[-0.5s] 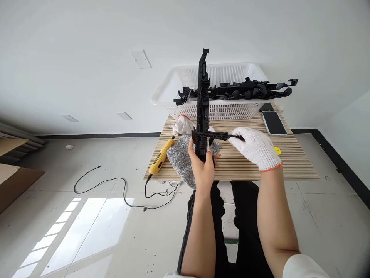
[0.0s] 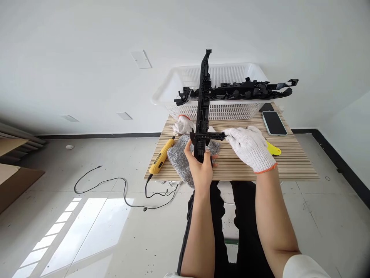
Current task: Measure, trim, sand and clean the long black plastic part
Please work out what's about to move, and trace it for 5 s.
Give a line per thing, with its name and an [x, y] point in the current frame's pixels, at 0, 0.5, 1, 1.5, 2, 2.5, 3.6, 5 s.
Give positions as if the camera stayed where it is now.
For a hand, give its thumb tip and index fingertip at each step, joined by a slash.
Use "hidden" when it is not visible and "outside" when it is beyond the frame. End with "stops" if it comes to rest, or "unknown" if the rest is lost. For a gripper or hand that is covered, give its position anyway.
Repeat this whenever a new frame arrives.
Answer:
long black plastic part: [203, 106] [202, 106] [202, 106] [202, 106] [203, 105] [204, 105] [207, 106] [211, 108]
black caliper: [213, 136] [214, 135] [213, 135] [213, 135] [213, 135] [214, 134] [219, 131] [220, 136]
left hand: [208, 149]/[193, 140] [210, 149]/[194, 140] [210, 149]/[193, 140] [212, 148]/[194, 140] [211, 148]/[194, 140] [211, 147]/[191, 139] [221, 155]/[220, 148] [226, 161]/[224, 152]
right hand: [228, 136]/[225, 133] [228, 137]/[223, 130] [226, 138]/[223, 130] [227, 138]/[222, 128] [222, 139]/[221, 129] [222, 138]/[223, 130] [232, 136]/[228, 125] [233, 130]/[232, 137]

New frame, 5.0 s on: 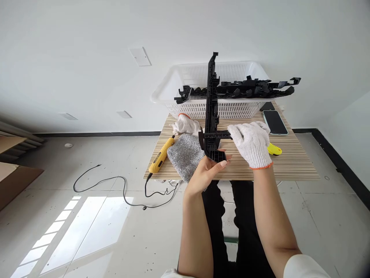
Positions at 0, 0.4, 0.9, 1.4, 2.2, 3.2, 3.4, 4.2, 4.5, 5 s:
long black plastic part: [212, 107] [207, 104] [208, 104] [206, 100] [202, 105] [209, 114] [210, 122] [219, 139] stops
black caliper: [221, 135] [217, 137] [216, 138] [217, 139] [216, 142] [224, 133] [239, 121] [236, 133] [237, 133] [231, 137]
left hand: [227, 160]/[225, 152] [221, 157]/[220, 148] [213, 150]/[216, 148] [217, 149]/[198, 135] [197, 143]/[209, 142] [218, 149]/[217, 153] [215, 147]/[219, 151] [224, 157]/[229, 159] [226, 159]/[228, 162] [217, 149]/[228, 147]
right hand: [234, 129]/[233, 136] [219, 141]/[226, 136] [227, 138]/[224, 132] [229, 140]/[229, 142] [233, 140]/[224, 135] [238, 124]/[237, 132] [257, 113]/[255, 134] [255, 122]/[247, 132] [256, 122]/[248, 131] [246, 122]/[243, 136]

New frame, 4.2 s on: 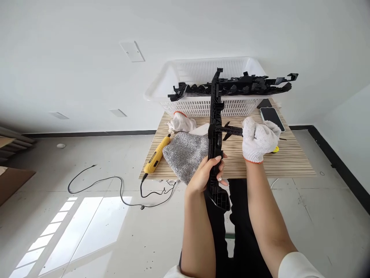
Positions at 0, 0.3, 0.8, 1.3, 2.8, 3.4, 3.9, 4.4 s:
long black plastic part: [215, 137] [216, 138] [214, 139] [209, 139] [205, 141] [209, 143] [206, 143] [209, 150]
black caliper: [232, 130] [234, 131] [228, 135] [222, 140] [220, 142] [221, 140] [224, 129] [220, 129]
left hand: [221, 156]/[226, 158] [223, 157]/[225, 160] [214, 148]/[225, 146] [199, 139]/[223, 146] [208, 159]/[214, 156] [209, 160]/[222, 150] [207, 155]/[215, 146] [208, 146]/[219, 159]
right hand: [252, 120]/[244, 130] [253, 120]/[245, 129] [243, 120]/[240, 134] [234, 122]/[236, 138] [227, 143]/[225, 142] [231, 142]/[227, 128] [232, 135]/[232, 123] [231, 132]/[227, 123]

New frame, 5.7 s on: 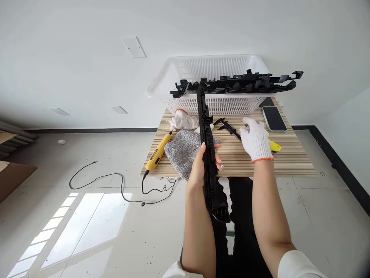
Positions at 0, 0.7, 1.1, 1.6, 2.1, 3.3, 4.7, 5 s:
long black plastic part: [208, 148] [207, 147] [211, 149] [218, 160] [222, 171] [222, 172] [228, 161] [221, 163]
yellow utility knife: [273, 145] [259, 135] [269, 130] [243, 137] [246, 131] [228, 142] [228, 120] [239, 138]
left hand: [207, 142]/[221, 146] [204, 142]/[219, 149] [209, 149]/[223, 144] [217, 143]/[226, 152] [214, 142]/[232, 151] [220, 144]/[224, 146] [235, 151]/[235, 159] [224, 143]/[228, 143]
right hand: [243, 128]/[243, 121] [255, 138]/[258, 130] [262, 127]/[258, 129] [238, 147]/[231, 130] [243, 143]/[236, 129] [229, 151]/[226, 141] [228, 133]/[228, 120] [244, 141]/[245, 134]

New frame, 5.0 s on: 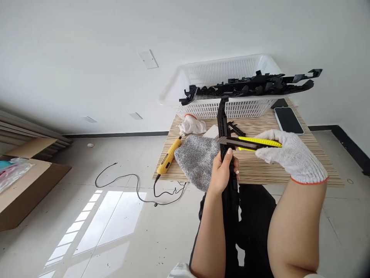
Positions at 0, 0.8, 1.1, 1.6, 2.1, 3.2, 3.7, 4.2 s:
long black plastic part: [230, 168] [227, 162] [233, 143] [222, 137] [217, 132] [212, 122] [215, 122] [209, 114]
yellow utility knife: [249, 144] [228, 140] [244, 115] [249, 140] [235, 150] [240, 129] [221, 150] [219, 142]
left hand: [232, 148]/[237, 148] [225, 148]/[228, 148] [233, 149]/[237, 151] [222, 147]/[226, 148] [220, 146]/[222, 147] [215, 147]/[220, 143] [216, 157]/[219, 154] [214, 153]/[217, 149]
right hand: [254, 146]/[255, 139] [233, 149]/[232, 143] [242, 131]/[245, 122] [254, 144]/[256, 134] [239, 152]/[240, 145] [241, 142]/[243, 132] [230, 154]/[226, 145] [224, 150]/[222, 140]

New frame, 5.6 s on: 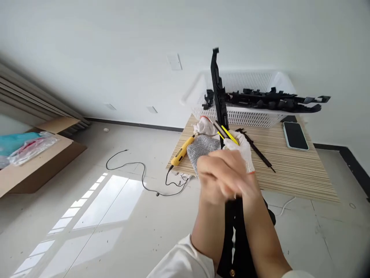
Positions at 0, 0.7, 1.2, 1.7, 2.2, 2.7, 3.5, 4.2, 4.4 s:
long black plastic part: [220, 108] [239, 103] [232, 112] [224, 117] [216, 114] [226, 115] [227, 116] [220, 124] [218, 128]
yellow utility knife: [226, 135] [235, 130] [237, 146] [253, 146] [256, 159] [248, 166] [252, 152] [249, 146] [255, 146]
left hand: [211, 147]/[214, 161] [232, 151]/[225, 150] [228, 152]/[223, 140] [234, 151]/[227, 137] [221, 148]/[217, 138] [223, 148]/[222, 141] [221, 147]/[224, 145] [217, 145]/[229, 147] [221, 145]/[229, 150]
right hand: [224, 139]/[227, 133] [235, 134]/[236, 131] [239, 148]/[240, 140] [258, 153]/[258, 144] [260, 173]/[257, 161] [254, 171]/[252, 159] [254, 168]/[252, 156] [250, 160]/[249, 146] [251, 160]/[252, 147]

